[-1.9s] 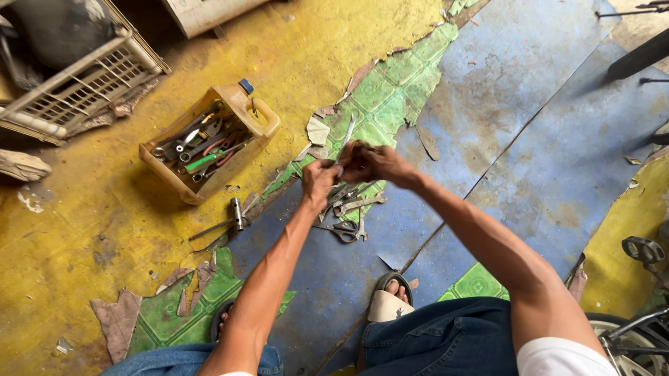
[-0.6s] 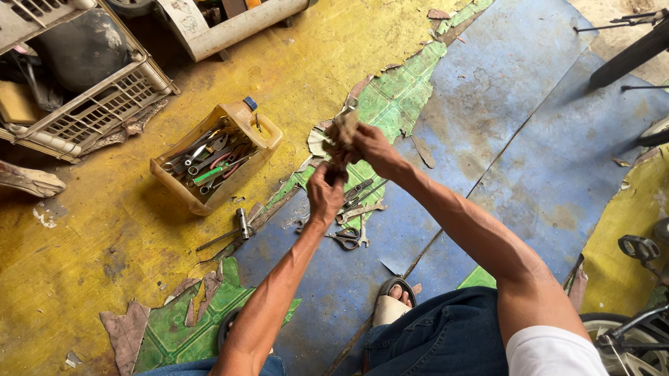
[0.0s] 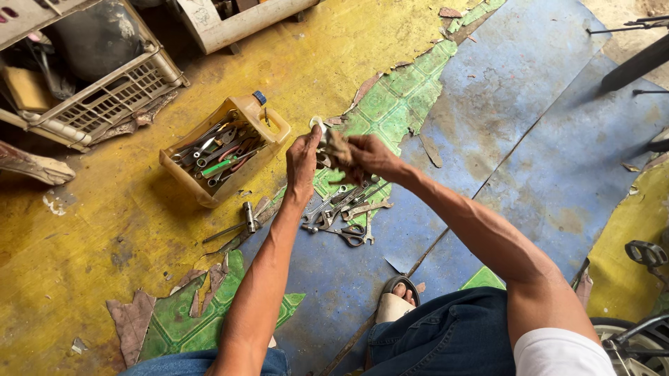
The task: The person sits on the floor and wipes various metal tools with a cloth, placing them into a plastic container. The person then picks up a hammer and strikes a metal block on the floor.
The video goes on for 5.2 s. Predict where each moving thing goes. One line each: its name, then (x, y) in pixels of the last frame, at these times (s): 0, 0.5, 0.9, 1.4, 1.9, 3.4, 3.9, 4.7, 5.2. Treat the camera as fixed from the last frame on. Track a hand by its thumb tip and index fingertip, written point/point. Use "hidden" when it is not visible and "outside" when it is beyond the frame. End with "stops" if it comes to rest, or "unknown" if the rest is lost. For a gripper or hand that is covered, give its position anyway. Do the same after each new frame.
brown cloth rag: (341, 155) (325, 162) (349, 133) (358, 118) (357, 116) (342, 136) (345, 139) (362, 156) (366, 163)
long silver combination wrench: (326, 136) (290, 140) (299, 128) (321, 128) (347, 149) (327, 145) (325, 152) (215, 140) (218, 138)
left hand: (317, 132)/(322, 146) (271, 123)/(279, 125) (264, 122)/(269, 121) (302, 133)/(307, 131) (352, 157)/(353, 167) (331, 148)/(344, 158) (324, 146)/(322, 170) (231, 138)/(224, 131) (329, 225)/(325, 209)
right hand: (344, 146)/(334, 153) (331, 164)/(336, 163) (351, 129)/(345, 132) (363, 103)/(354, 101) (363, 101)/(352, 100) (341, 137)/(338, 142) (338, 134)/(334, 127) (357, 162)/(370, 165) (364, 171)/(376, 170)

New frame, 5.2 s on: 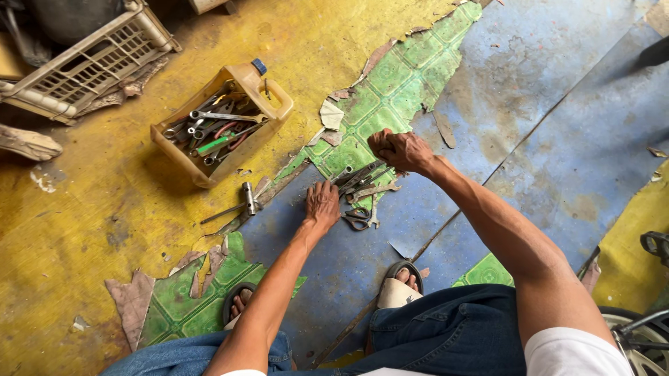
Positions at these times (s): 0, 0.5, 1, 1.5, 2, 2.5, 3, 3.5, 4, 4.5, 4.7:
brown cloth rag: (380, 143) (343, 168) (348, 135) (346, 139) (360, 101) (382, 98) (354, 114) (344, 126) (334, 151) (342, 160) (339, 146)
adjustable wrench: (343, 185) (336, 171) (313, 112) (306, 112) (346, 120) (356, 122) (341, 127) (351, 154) (309, 133) (309, 125) (283, 109)
left hand: (338, 205)/(334, 189) (344, 177)/(341, 171) (316, 120)/(314, 114) (305, 111)/(309, 119) (348, 128)/(353, 132) (350, 127)/(355, 131) (337, 119)/(346, 126) (334, 123)/(334, 123) (282, 92)/(300, 103) (317, 115)/(318, 116) (293, 110)/(296, 108)
right hand: (378, 151)/(391, 150) (344, 182)/(348, 179) (347, 142)/(348, 152) (348, 137)/(350, 150) (350, 109)/(349, 106) (397, 72)/(375, 87) (350, 114)/(331, 118) (334, 123)/(327, 141) (318, 146)/(313, 145) (332, 153)/(340, 165) (335, 155)/(343, 164)

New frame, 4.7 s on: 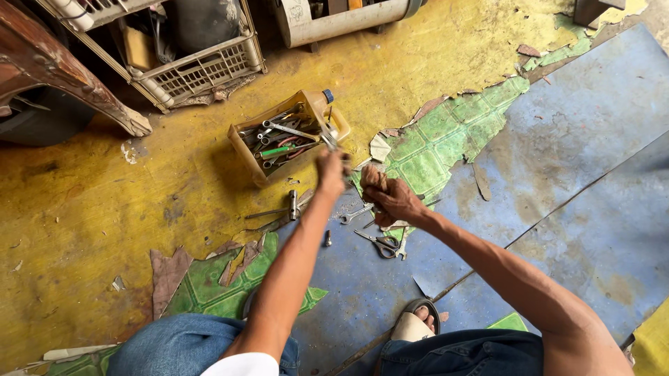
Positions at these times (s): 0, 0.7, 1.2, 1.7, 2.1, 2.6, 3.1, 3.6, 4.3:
brown cloth rag: (374, 186) (397, 186) (402, 195) (407, 196) (434, 177) (420, 187) (416, 193) (406, 200) (402, 202)
adjustable wrench: (332, 144) (291, 131) (287, 138) (292, 132) stops
left hand: (340, 146)/(343, 146) (281, 143)/(283, 124) (275, 153)/(279, 129) (280, 135)/(278, 105) (364, 188)/(364, 178) (353, 231)/(351, 207) (346, 219)/(347, 205) (349, 228)/(342, 216) (352, 220)/(346, 219)
right hand: (369, 193)/(374, 203) (393, 195)/(401, 201) (397, 202)/(405, 208) (402, 200)/(407, 204) (425, 180)/(429, 182) (412, 191)/(417, 197) (404, 199)/(409, 197) (394, 205)/(407, 212) (391, 206)/(399, 209)

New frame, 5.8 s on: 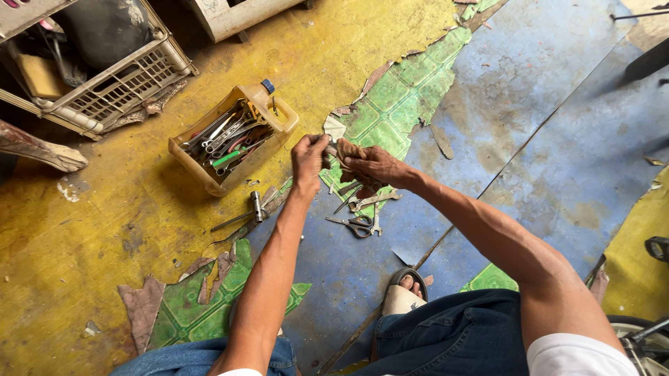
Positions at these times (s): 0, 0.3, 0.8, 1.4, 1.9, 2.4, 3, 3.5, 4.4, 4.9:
brown cloth rag: (353, 162) (351, 160) (359, 167) (353, 161) (372, 161) (384, 161) (397, 157) (390, 164) (351, 161) (351, 155)
shiny silver combination wrench: (331, 148) (321, 142) (327, 140) (318, 151) (219, 132) stops
dark flat metal file: (350, 187) (350, 187) (350, 187) (350, 187) (350, 187) (350, 187) (350, 187) (371, 180) (322, 140) (306, 129)
left hand: (328, 136)/(328, 138) (299, 126)/(301, 129) (319, 133)/(323, 126) (294, 138)/(304, 140) (194, 140)/(204, 142) (191, 127)/(182, 122) (348, 193)/(343, 185) (346, 195)/(345, 186) (310, 126)/(314, 127) (321, 134)/(328, 134)
right hand: (347, 162)/(345, 171) (346, 155)/(340, 168) (354, 154)/(351, 173) (347, 164)/(358, 171) (365, 164)/(379, 171) (379, 166)/(388, 172) (391, 163)/(394, 165) (384, 171)/(396, 176) (346, 168)/(351, 166) (352, 157)/(347, 164)

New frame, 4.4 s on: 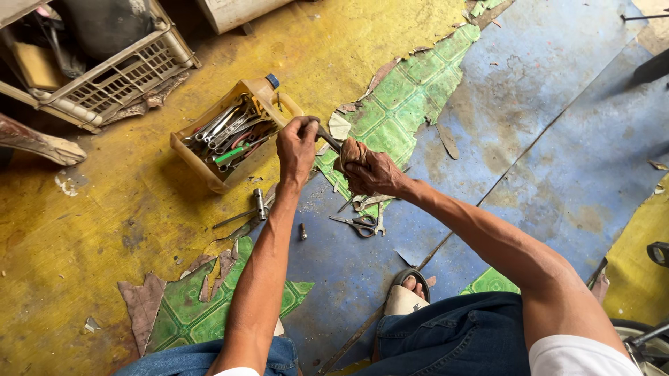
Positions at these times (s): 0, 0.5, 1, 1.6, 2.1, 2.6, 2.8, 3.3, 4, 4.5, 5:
brown cloth rag: (353, 158) (354, 152) (362, 132) (375, 135) (366, 145) (372, 151) (371, 156) (397, 157) (419, 150) (421, 157) (369, 162)
dark flat metal file: (328, 138) (311, 127) (349, 156) (360, 156) (339, 153) (212, 133) (213, 132) (221, 127) (215, 125) stops
thin dark metal rod tool: (375, 189) (375, 189) (375, 189) (375, 189) (375, 189) (375, 189) (375, 189) (375, 189) (375, 189) (389, 182) (355, 153)
left hand: (313, 122)/(317, 123) (324, 130)/(331, 130) (361, 156)/(360, 151) (371, 162)/(366, 159) (347, 155)/(342, 155) (216, 132)/(214, 133) (219, 133)/(217, 133) (203, 128)/(185, 124) (354, 192)/(351, 189) (355, 198)/(355, 195) (340, 146)/(339, 149)
right hand: (348, 165)/(353, 163) (355, 155)/(350, 161) (354, 137)/(350, 141) (375, 121)/(364, 129) (356, 141)/(361, 156) (362, 153)/(378, 164) (362, 158)/(377, 168) (387, 161)/(395, 169) (409, 158)/(414, 156) (408, 161)/(414, 161) (364, 167)/(372, 168)

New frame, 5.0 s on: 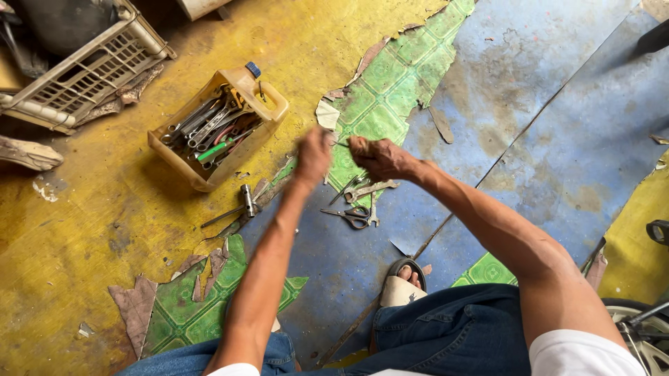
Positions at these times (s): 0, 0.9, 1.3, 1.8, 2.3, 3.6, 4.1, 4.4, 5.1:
brown cloth rag: (361, 149) (341, 158) (365, 154) (383, 153) (391, 155) (362, 156) (371, 125) (351, 129) (346, 150)
thin dark metal rod tool: (341, 144) (263, 123) (221, 122) (223, 136) (234, 136) hidden hidden hidden hidden
small slim metal tool: (342, 192) (342, 192) (342, 192) (342, 192) (342, 192) (348, 162) (360, 152) (339, 148) (315, 138)
left hand: (330, 134)/(329, 136) (307, 122)/(313, 128) (240, 132)/(243, 134) (228, 140)/(226, 132) (237, 134)/(239, 129) (352, 162)/(351, 163) (367, 151)/(374, 155) (350, 145)/(357, 147) (303, 126)/(307, 130)
right hand: (355, 155)/(363, 156) (333, 161)/(338, 166) (358, 160)/(370, 165) (377, 162)/(387, 163) (384, 162)/(394, 160) (347, 147)/(352, 158) (365, 110)/(355, 116) (342, 122)/(336, 129) (336, 152)/(338, 162)

